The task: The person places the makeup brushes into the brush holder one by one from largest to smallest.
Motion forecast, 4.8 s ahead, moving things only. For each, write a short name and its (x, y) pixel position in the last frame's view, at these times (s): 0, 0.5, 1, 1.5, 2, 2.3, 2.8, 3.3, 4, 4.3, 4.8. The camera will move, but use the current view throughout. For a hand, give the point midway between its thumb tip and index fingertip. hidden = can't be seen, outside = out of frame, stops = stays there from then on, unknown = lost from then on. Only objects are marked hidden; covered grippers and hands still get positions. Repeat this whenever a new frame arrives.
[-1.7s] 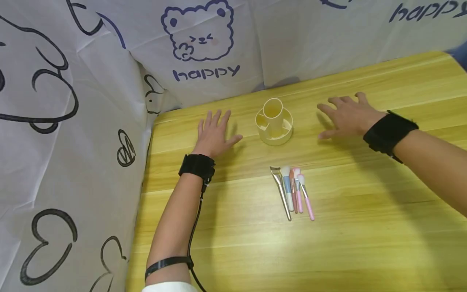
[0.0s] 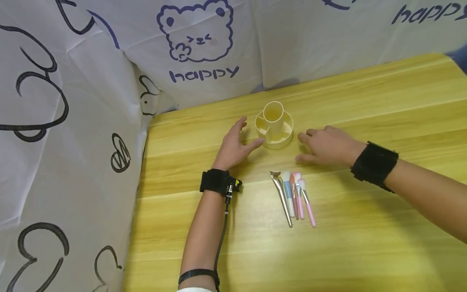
gold fan makeup brush: (282, 195) (282, 195) (282, 195) (281, 197) (282, 197) (281, 200) (280, 200) (277, 196) (266, 177) (267, 172) (270, 168)
left hand: (252, 129) (257, 130) (261, 129) stops
right hand: (296, 152) (283, 162) (274, 175) (273, 186) (273, 187) (273, 191) (273, 191) (272, 187) (266, 179) (267, 178) (268, 170)

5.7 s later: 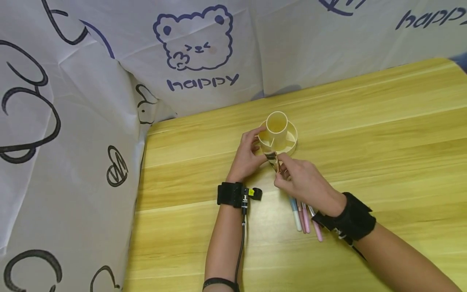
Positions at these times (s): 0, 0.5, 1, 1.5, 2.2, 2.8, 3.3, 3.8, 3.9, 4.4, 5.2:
gold fan makeup brush: (277, 167) (279, 164) (281, 158) (283, 153) (285, 148) (288, 147) (289, 147) (291, 145) (290, 144) (283, 131) (289, 136)
right hand: (274, 170) (276, 166) (278, 160) (278, 152) (281, 151) (283, 148) (285, 149) (285, 145) (285, 143) (278, 133) (284, 137)

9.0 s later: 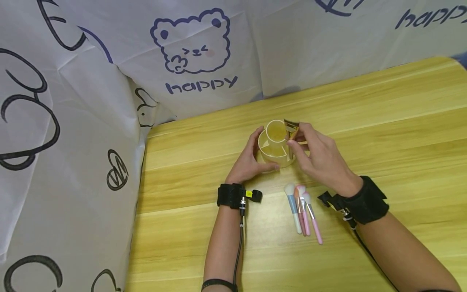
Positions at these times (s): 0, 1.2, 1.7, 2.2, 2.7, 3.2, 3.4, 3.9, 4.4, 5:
gold fan makeup brush: (290, 137) (290, 138) (290, 138) (292, 136) (292, 136) (290, 135) (291, 135) (291, 137) (290, 148) (290, 148)

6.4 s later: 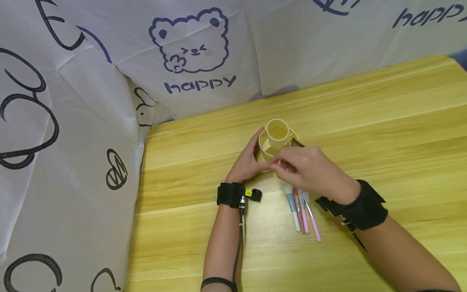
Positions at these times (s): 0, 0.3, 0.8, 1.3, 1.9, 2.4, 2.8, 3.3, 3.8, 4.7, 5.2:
blue and white makeup brush: (293, 209) (293, 209) (293, 209) (293, 209) (293, 209) (292, 209) (290, 208) (288, 206) (284, 203) (278, 195) (276, 192)
right hand: (270, 166) (265, 173) (267, 184) (272, 187) (277, 195) (273, 192) (275, 197) (273, 196) (274, 197) (269, 192) (272, 191)

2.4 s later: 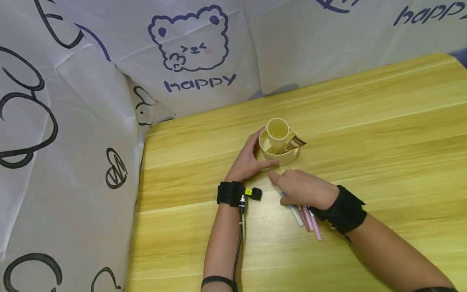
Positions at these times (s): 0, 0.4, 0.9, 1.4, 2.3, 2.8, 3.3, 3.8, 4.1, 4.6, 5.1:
blue and white makeup brush: (292, 208) (290, 207) (288, 205) (284, 202) (278, 194) (277, 191) stops

